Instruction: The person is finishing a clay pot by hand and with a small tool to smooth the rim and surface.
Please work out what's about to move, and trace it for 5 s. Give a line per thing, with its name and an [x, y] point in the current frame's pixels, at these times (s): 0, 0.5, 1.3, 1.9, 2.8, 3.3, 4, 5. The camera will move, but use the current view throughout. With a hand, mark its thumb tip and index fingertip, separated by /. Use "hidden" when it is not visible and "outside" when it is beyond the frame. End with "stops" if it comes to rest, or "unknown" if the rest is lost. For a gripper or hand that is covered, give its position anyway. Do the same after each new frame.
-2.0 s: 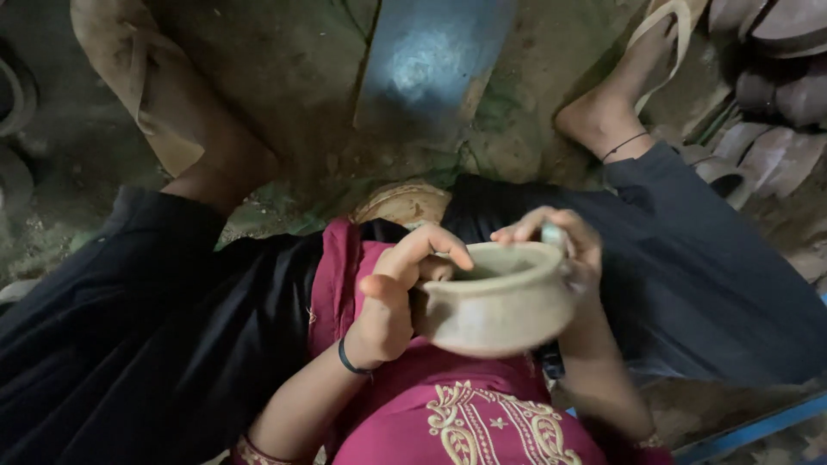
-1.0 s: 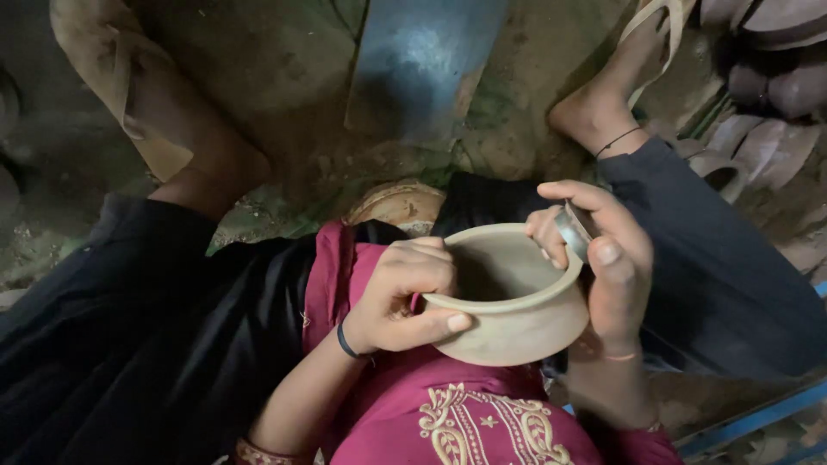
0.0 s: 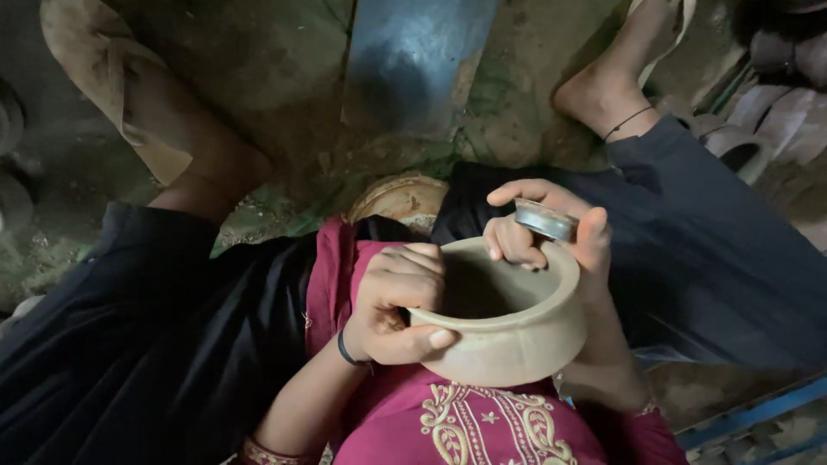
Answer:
small beige clay pot: [499, 310] [507, 318] [542, 306] [563, 325] [493, 241] [472, 246] [466, 242] [484, 237]
metal ring tool: [545, 220] [550, 223] [552, 185] [606, 219] [585, 201] [484, 303] [479, 296] [557, 176]
left hand: [447, 338]/[413, 322] [464, 355]/[419, 338] [538, 381]/[550, 404] [480, 371]/[427, 375] [455, 301]/[463, 296] [440, 284]/[473, 298] [443, 275]/[461, 303] [462, 276]/[480, 295]
right hand: [615, 213]/[498, 201] [621, 217]/[504, 213] [575, 172]/[525, 191] [612, 159]/[529, 169] [630, 220]/[581, 161] [439, 320]/[487, 252] [438, 305]/[475, 245] [609, 181]/[538, 150]

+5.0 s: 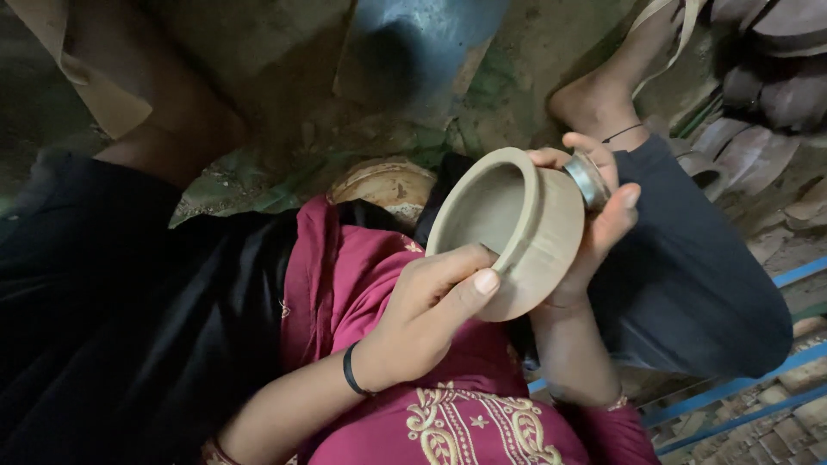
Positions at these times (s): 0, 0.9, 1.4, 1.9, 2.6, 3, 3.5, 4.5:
small beige clay pot: [507, 234] [504, 216] [511, 239] [519, 278] [501, 227] [500, 225] [467, 243] [467, 243]
metal ring tool: [587, 180] [581, 162] [488, 147] [464, 165] [534, 151] [507, 146] [476, 164] [476, 166]
left hand: [489, 276]/[496, 294] [490, 263]/[495, 258] [491, 260]/[490, 205] [461, 378]/[499, 278] [497, 335]/[440, 234] [459, 199]/[438, 168] [452, 188]/[449, 176] [441, 146]/[444, 176]
right hand: [645, 194]/[568, 150] [633, 172]/[562, 135] [519, 129]/[455, 145] [521, 141]/[461, 154] [531, 146]/[470, 154] [548, 145]/[487, 148] [506, 147]/[457, 164] [501, 151]/[448, 172]

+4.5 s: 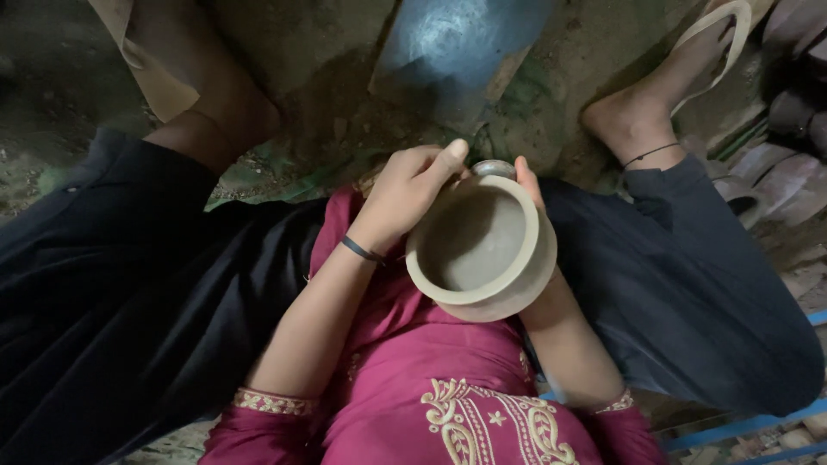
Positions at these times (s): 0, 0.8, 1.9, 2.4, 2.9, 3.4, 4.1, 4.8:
small beige clay pot: [481, 248] [484, 242] [460, 240] [417, 190] [422, 187] [418, 183] [426, 186] [441, 191]
metal ring tool: [495, 172] [497, 169] [477, 11] [466, 7] stops
left hand: [461, 150]/[462, 180] [441, 161]/[425, 121] [411, 242]/[423, 179] [375, 211]/[372, 140] [380, 203]/[378, 134] [377, 199]/[369, 131] [385, 202]/[382, 131] [398, 208]/[399, 137]
right hand: [521, 158]/[466, 176] [525, 154]/[475, 173] [450, 23]/outside [325, 11]/outside [323, 4]/outside [326, 10]/outside outside [475, 11]/[479, 42]

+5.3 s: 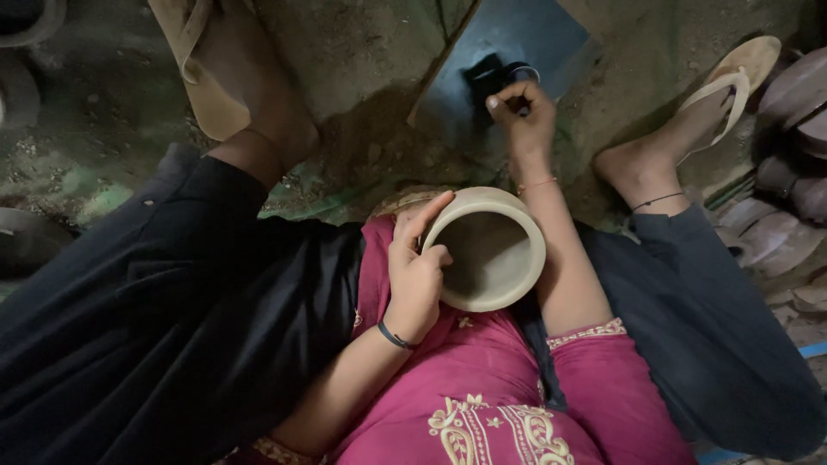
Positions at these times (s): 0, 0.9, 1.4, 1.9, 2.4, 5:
small beige clay pot: [483, 249] [481, 244] [465, 246] [524, 249] [509, 215] [508, 355]
left hand: [444, 258]/[448, 196] [442, 252]/[444, 192] [429, 251]/[428, 194] [481, 255]/[499, 199] [471, 234]/[467, 171] [391, 306]/[473, 274]
right hand: [488, 99]/[498, 104] [526, 96]/[518, 96] [503, 94]/[499, 102] [567, 87]/[560, 92] [649, 93]/[642, 98] outside

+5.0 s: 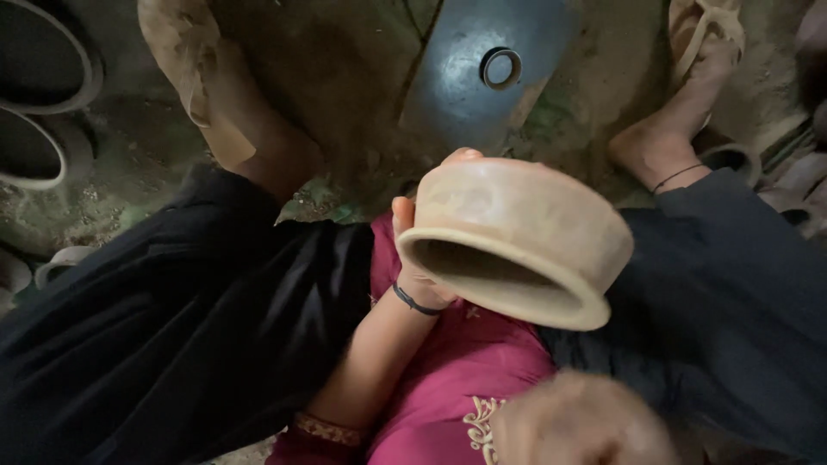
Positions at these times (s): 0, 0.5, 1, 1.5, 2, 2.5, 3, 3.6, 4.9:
small beige clay pot: [517, 239] [516, 214] [518, 214] [505, 167] [490, 178] [499, 170] [484, 176] [489, 266] [455, 218]
left hand: [393, 203]/[470, 171] [397, 219]/[456, 159] [404, 232]/[457, 166] [435, 201]/[452, 122] [472, 218]/[450, 122] [498, 227]/[439, 137] [472, 208]/[435, 139] [485, 263]/[478, 238] [451, 228]/[455, 248]
right hand: [570, 461]/outside [462, 273]/[456, 255] [457, 282]/[452, 261] [512, 252]/[516, 235] [537, 246]/[524, 233] [532, 234]/[527, 232] [509, 245]/[512, 229] [525, 297]/[525, 287] [503, 252]/[520, 203]

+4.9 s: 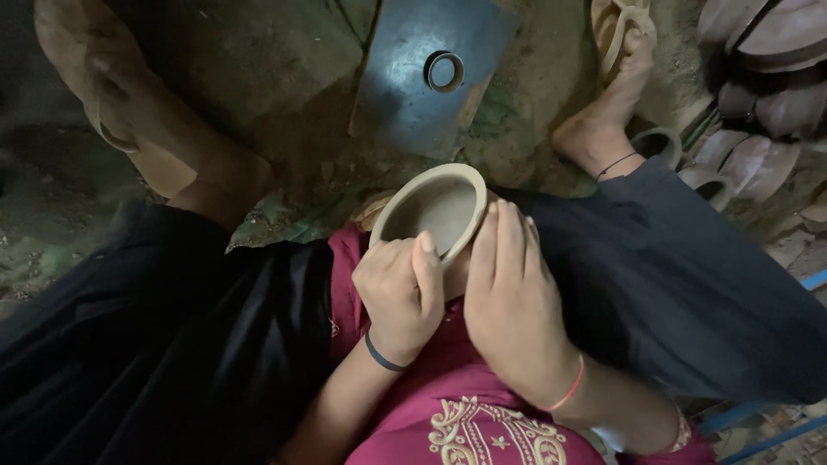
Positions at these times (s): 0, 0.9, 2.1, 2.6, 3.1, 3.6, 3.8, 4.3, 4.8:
small beige clay pot: [433, 226] [512, 239] [454, 188] [441, 194] [461, 182] [483, 210] [488, 215] [496, 209] [489, 205]
left hand: [429, 237]/[434, 256] [459, 263]/[494, 266] [459, 242]/[471, 235] [433, 225]/[442, 227] [436, 230]/[453, 222] [433, 228]/[450, 227] [441, 232]/[455, 230] [448, 235]/[465, 228] [455, 244]/[472, 240]
right hand: [483, 258]/[497, 209] [532, 297]/[553, 161] [482, 238]/[477, 211] [436, 297]/[426, 278] [467, 236]/[463, 204] [488, 292]/[553, 169] [492, 286]/[531, 140] [499, 274]/[532, 142] [481, 240]/[529, 147]

